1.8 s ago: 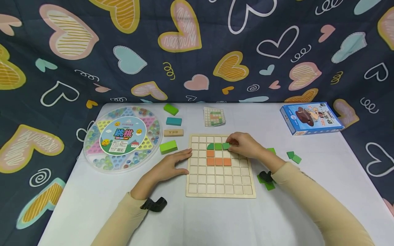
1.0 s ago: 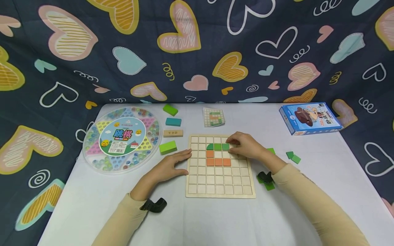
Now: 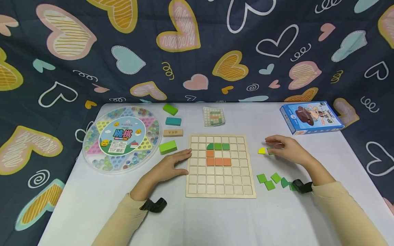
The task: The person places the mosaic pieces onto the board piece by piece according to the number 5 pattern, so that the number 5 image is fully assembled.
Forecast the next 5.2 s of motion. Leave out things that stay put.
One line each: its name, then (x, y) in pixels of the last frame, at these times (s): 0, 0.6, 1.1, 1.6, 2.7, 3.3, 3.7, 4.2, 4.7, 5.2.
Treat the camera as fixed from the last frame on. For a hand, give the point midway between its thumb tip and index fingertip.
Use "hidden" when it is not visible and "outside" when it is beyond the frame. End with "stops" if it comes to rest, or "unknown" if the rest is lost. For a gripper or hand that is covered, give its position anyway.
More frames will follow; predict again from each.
green square tile: (271, 151) (271, 151) (269, 148) (251, 144) (233, 146) stops
right hand: (264, 145) (269, 150) (268, 149) (249, 146) (231, 147) (239, 144) (257, 147) (256, 149) stops

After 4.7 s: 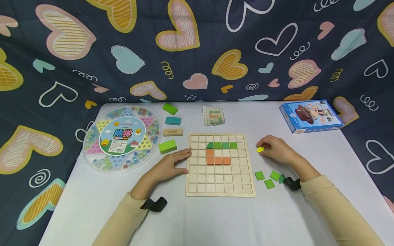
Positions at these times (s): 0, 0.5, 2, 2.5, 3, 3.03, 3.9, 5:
yellow quarter-circle tile: (260, 149) (262, 150) (236, 161) stops
green square tile: (259, 176) (259, 176) (259, 176) (259, 176) (259, 176) (259, 176) (259, 176) (250, 170)
right hand: (256, 150) (257, 151) (232, 160) (230, 160) (234, 158) (234, 157) (255, 174) (247, 171)

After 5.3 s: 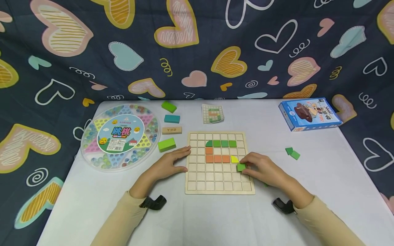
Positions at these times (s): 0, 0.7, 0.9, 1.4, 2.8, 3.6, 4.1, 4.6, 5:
green square tile: (269, 182) (269, 182) (269, 182) (269, 182) (257, 173) (236, 176) stops
right hand: (238, 169) (233, 169) (238, 165) (259, 173) (254, 175) (233, 178) (242, 171) (277, 167) (279, 176)

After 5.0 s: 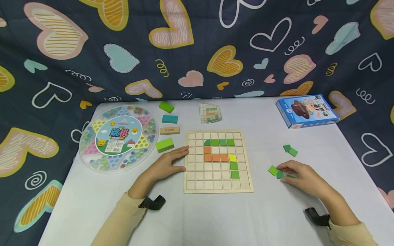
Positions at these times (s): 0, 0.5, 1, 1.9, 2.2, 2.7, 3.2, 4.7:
dark green quarter-circle tile: (280, 175) (279, 174) (280, 174) (258, 172) (249, 177) (240, 182) (236, 184) (236, 183)
right hand: (276, 174) (276, 175) (277, 175) (257, 172) (248, 178) (239, 184) (234, 184) (270, 168)

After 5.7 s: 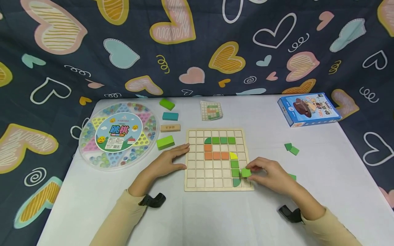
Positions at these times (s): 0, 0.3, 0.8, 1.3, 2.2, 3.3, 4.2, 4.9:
light green square tile: (246, 173) (232, 180) (228, 182) stops
green square tile: (292, 177) (292, 177) (292, 177) (292, 177) (292, 177) (292, 178) (259, 173) (222, 181)
right hand: (245, 175) (231, 182) (226, 184) (226, 183) (282, 170) (291, 180) (260, 175) (222, 183)

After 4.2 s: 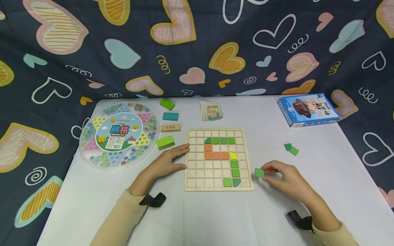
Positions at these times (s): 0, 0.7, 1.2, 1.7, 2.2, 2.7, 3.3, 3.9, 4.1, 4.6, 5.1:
green square tile: (259, 173) (222, 181) (218, 182) stops
dark green quarter-circle tile: (288, 146) (288, 146) (288, 146) (288, 146) (288, 146) (288, 146) (288, 146) (286, 145) (284, 144) (281, 145) (278, 144)
right hand: (259, 175) (222, 182) (218, 184) (219, 181) (252, 158) (285, 142) (286, 145) (284, 145) (282, 145) (281, 146) (277, 146)

